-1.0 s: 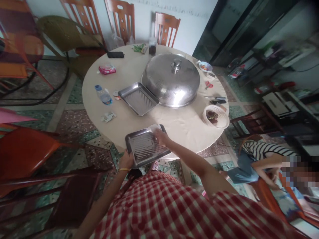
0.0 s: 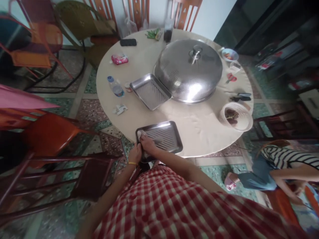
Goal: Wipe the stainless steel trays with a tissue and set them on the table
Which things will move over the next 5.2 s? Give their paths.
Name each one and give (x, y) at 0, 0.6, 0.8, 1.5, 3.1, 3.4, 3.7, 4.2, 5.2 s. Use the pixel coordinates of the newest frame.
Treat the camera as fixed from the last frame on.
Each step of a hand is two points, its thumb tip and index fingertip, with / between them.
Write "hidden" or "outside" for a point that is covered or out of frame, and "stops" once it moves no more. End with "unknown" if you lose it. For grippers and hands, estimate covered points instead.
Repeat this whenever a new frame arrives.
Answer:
ribbed stainless steel tray: (159, 140) (158, 140) (160, 137) (157, 135) (160, 138) (161, 136) (168, 138) (170, 149) (186, 122)
crumpled white tissue: (142, 135) (172, 128) (182, 135) (180, 135) (182, 133) (183, 132) (186, 121) (170, 149) (143, 133)
left hand: (139, 144)/(140, 145) (139, 143)/(135, 137) (140, 137)/(136, 130) (137, 127)/(135, 124) (140, 132)/(138, 131) (143, 127)/(141, 124) (155, 129)/(149, 116) (159, 143)/(151, 121) (155, 98)/(159, 94)
right hand: (145, 141)/(142, 139) (173, 140)/(169, 138) (182, 138)/(179, 140) (180, 140)/(176, 139) (183, 139)/(178, 133) (183, 138)/(180, 131) (189, 130)/(185, 125) (172, 156)/(169, 154) (148, 143)/(141, 145)

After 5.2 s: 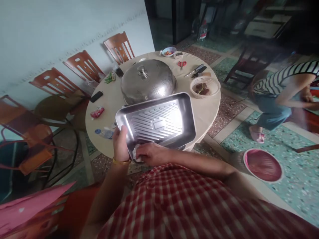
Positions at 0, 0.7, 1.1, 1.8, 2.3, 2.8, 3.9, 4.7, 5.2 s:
ribbed stainless steel tray: (157, 125) (160, 117) (156, 123) (163, 123) (161, 123) (162, 114) (159, 116) (161, 99) (187, 117)
crumpled white tissue: (137, 153) (142, 145) (181, 125) (178, 102) (169, 105) (151, 140) (150, 111) (175, 137) (182, 102)
left hand: (123, 128)/(126, 123) (122, 122)/(127, 112) (123, 121)/(128, 115) (139, 117)/(136, 109) (137, 118)/(136, 111) (138, 113)/(131, 102) (137, 111)/(131, 102) (136, 102)/(129, 93) (171, 111)/(165, 103)
right hand: (144, 158)/(140, 162) (146, 151)/(141, 154) (183, 130)/(178, 129) (174, 110)/(173, 102) (171, 109)/(168, 103) (153, 136)/(151, 135) (153, 121)/(145, 117) (178, 127)/(178, 130) (182, 106)/(180, 102)

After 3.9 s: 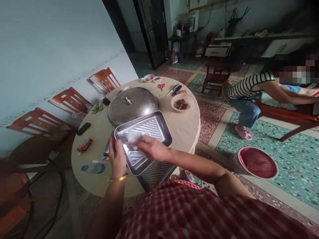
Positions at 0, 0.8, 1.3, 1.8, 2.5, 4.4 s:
ribbed stainless steel tray: (143, 141) (142, 126) (170, 135) (172, 132) (173, 130) (181, 133)
crumpled white tissue: (133, 139) (165, 156) (164, 122) (185, 117) (187, 126) (157, 161)
left hand: (120, 141)/(115, 133) (118, 134)/(112, 126) (154, 134)/(148, 127) (156, 128)/(151, 121) (160, 125)/(154, 120) unknown
right hand: (137, 148)/(129, 145) (166, 146)/(166, 148) (165, 125)/(163, 122) (186, 121)/(181, 120) (187, 131)/(184, 129) (160, 161)/(158, 159)

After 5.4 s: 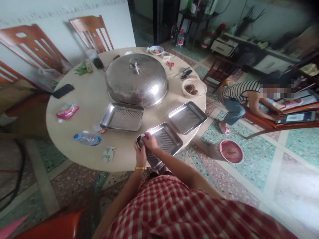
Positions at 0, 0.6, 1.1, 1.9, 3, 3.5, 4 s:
ribbed stainless steel tray: (160, 145) (164, 152) (163, 150) (152, 149) (159, 144) (158, 141) (153, 143)
crumpled white tissue: (142, 139) (140, 143) (154, 132) (161, 116) (145, 164) (144, 145) (144, 154)
left hand: (143, 145)/(137, 141) (144, 152)/(136, 143) (145, 158)/(128, 147) (120, 165)/(96, 150) (132, 161)/(108, 146) (136, 158)/(111, 143) (136, 151)/(116, 140)
right hand: (143, 139)/(143, 137) (141, 144)/(138, 145) (157, 135)/(155, 127) (163, 122)/(159, 120) (152, 158)/(148, 160) (147, 148)/(142, 143) (146, 158)/(142, 157)

